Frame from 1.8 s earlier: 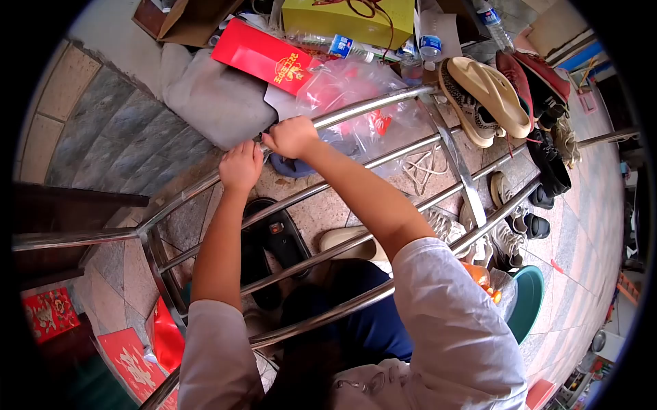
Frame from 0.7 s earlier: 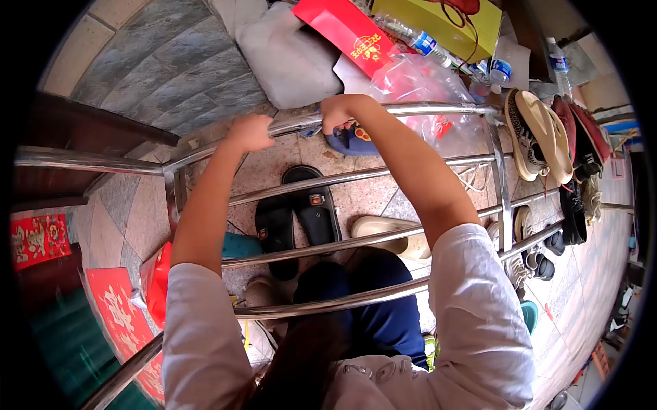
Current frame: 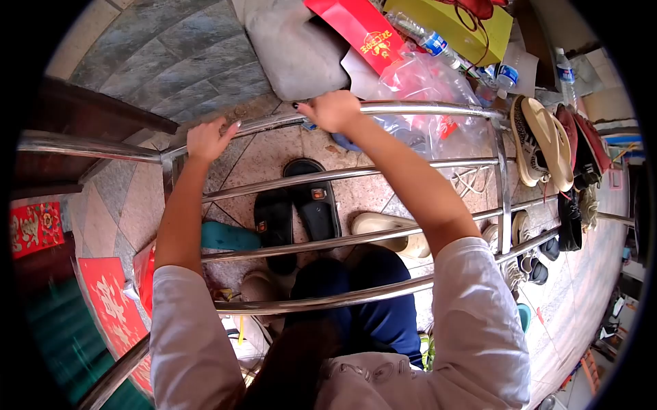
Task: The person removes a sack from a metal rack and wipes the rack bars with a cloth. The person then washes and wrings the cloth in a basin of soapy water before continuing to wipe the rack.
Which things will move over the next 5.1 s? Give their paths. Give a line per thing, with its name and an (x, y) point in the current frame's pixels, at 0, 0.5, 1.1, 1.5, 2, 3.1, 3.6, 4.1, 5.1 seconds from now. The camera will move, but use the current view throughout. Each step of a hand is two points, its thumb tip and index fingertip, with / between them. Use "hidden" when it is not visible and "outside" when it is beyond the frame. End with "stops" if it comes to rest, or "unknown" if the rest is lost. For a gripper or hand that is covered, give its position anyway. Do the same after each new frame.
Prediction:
left hand: (239, 126)/(224, 126) (214, 122)/(209, 126) (342, 112)/(347, 91) (212, 127)/(208, 114) (179, 190)/(166, 171) (196, 257)/(176, 242) (195, 257)/(174, 241) (185, 222)/(170, 202) (181, 184)/(171, 163)
right hand: (300, 111)/(322, 114) (384, 112)/(389, 99) (471, 110)/(493, 105) (479, 127)/(497, 117) (491, 177)/(507, 161) (455, 268)/(481, 256) (454, 249)/(474, 234) (243, 129)/(255, 102) (168, 166)/(171, 148)

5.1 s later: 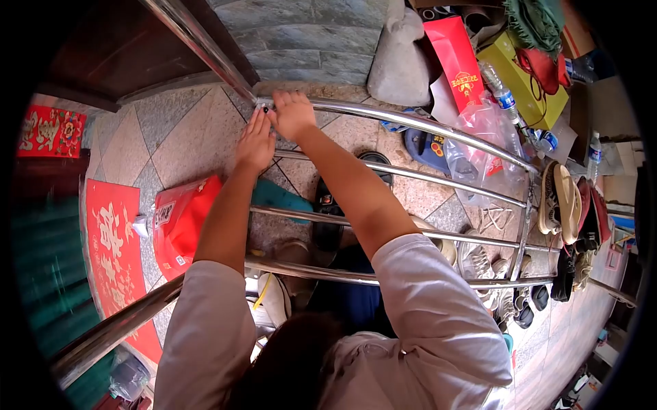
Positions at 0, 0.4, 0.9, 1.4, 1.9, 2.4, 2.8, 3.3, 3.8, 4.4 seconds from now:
left hand: (271, 133)/(267, 110) (271, 130)/(268, 104) (264, 127)/(271, 97) (263, 120)/(271, 93) stops
right hand: (269, 111)/(276, 96) (390, 111)/(396, 101) (423, 132)/(436, 111) (443, 139)/(461, 124) (514, 160)/(530, 157) (519, 163)/(534, 159) (518, 163)/(536, 165) (477, 144)/(491, 129) (385, 111)/(395, 99) (381, 116)/(388, 108)

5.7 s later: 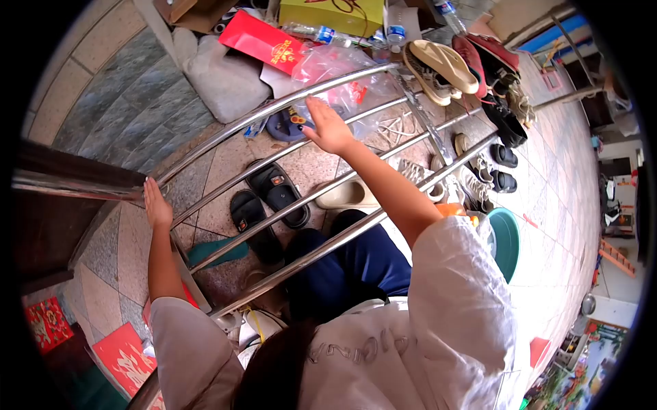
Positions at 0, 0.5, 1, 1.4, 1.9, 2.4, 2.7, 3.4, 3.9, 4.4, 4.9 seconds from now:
grey cleaning cloth: (480, 225) (480, 225) (474, 227) (487, 239) (470, 254) (473, 263) (472, 262) (469, 256) (461, 259) (471, 254) (463, 263)
left hand: (158, 201)/(149, 177) (228, 170)/(217, 149) (430, 214)/(435, 193) (444, 252)/(449, 236) (463, 268)/(469, 256) (460, 272)/(467, 262) (468, 270)/(475, 261) (472, 254)/(472, 241) (475, 249)/(469, 245) (473, 257)/(478, 244) (470, 254)/(478, 241)
right hand: (304, 130)/(310, 101) (496, 252)/(512, 250) (475, 241)/(486, 226) (496, 249)/(503, 243) (473, 265)/(479, 256) (475, 277)/(477, 274) (474, 277)/(479, 271) (468, 254)/(477, 250) (456, 257)/(467, 250) (473, 249)/(484, 244) (459, 245)/(459, 243)

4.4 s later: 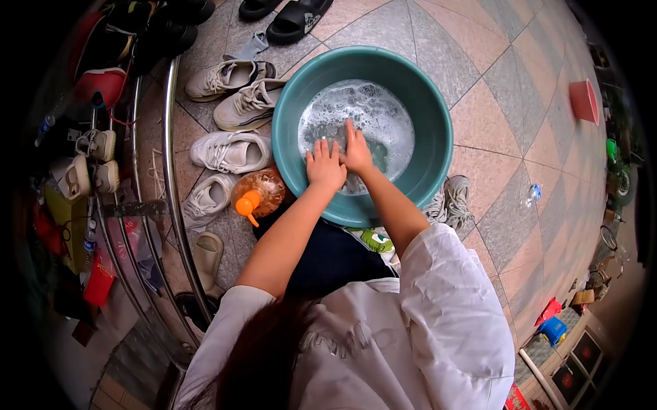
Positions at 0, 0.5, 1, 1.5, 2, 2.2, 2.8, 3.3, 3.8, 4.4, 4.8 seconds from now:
grey cleaning cloth: (347, 152) (361, 157) (367, 156) (347, 169) (362, 165) (366, 166) (353, 164) (335, 151) (327, 147) (359, 157) (352, 148)
left hand: (342, 167)/(334, 142) (331, 173)/(324, 146) (339, 157)/(330, 132) (343, 142)/(337, 124) (355, 159)/(343, 166) (354, 156)/(347, 164) (345, 147)/(348, 154) (339, 160)/(328, 147) (341, 160)/(302, 154) (369, 165)/(367, 158) (383, 158)/(374, 159)
right hand: (338, 152)/(347, 124) (328, 157)/(328, 150) (380, 139)/(388, 133) (357, 145)/(370, 132) (363, 141)/(371, 133) (373, 129)/(379, 128) (364, 149)/(364, 149) (331, 170)/(331, 149) (338, 128)/(341, 128) (367, 138)/(344, 135) unknown

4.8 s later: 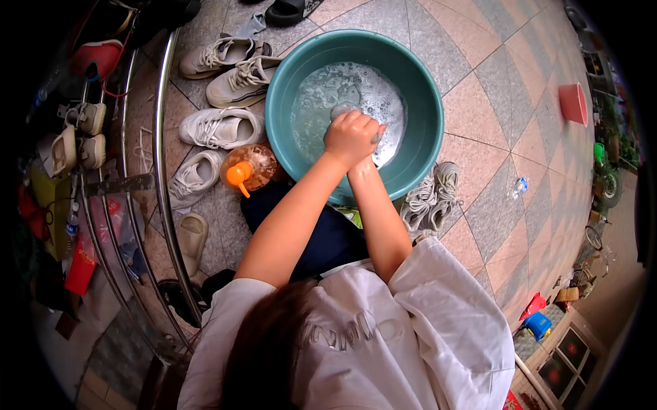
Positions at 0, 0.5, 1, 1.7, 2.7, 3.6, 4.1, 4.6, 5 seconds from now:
grey cleaning cloth: (349, 121) (369, 124) (358, 130) (358, 129) (105, 243) (147, 356) (151, 361) (145, 351) (142, 350)
left hand: (379, 131)/(370, 132) (383, 137)/(378, 113) (377, 144)/(384, 124) (387, 131)/(384, 123) (105, 253)/(96, 234) (140, 364)/(138, 354) (149, 368)/(147, 360) (166, 376)/(147, 370) (156, 354)/(154, 340)

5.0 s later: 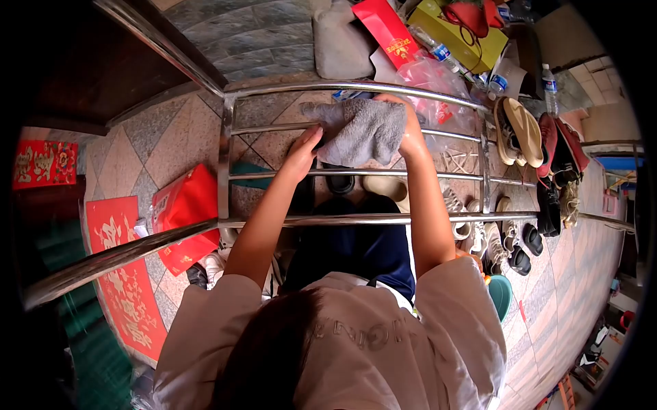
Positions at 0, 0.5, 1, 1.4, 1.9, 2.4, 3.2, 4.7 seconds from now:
grey cleaning cloth: (361, 131) (370, 148) (366, 159) (360, 152) (345, 162) (387, 142) (488, 181) (490, 174)
left hand: (318, 131)/(319, 124) (328, 146)/(339, 132) (339, 155)/(344, 141) (329, 143)/(324, 132) (333, 132)/(326, 122) (338, 124)/(328, 111) (346, 130)/(350, 124) (344, 128)/(342, 123)
right hand: (372, 113)/(369, 107) (384, 123)/(376, 118) (380, 136)/(372, 132) (383, 142)/(378, 132) (403, 155)/(357, 155) (418, 139)/(405, 134) (487, 177)/(492, 184) (479, 172)/(491, 170)

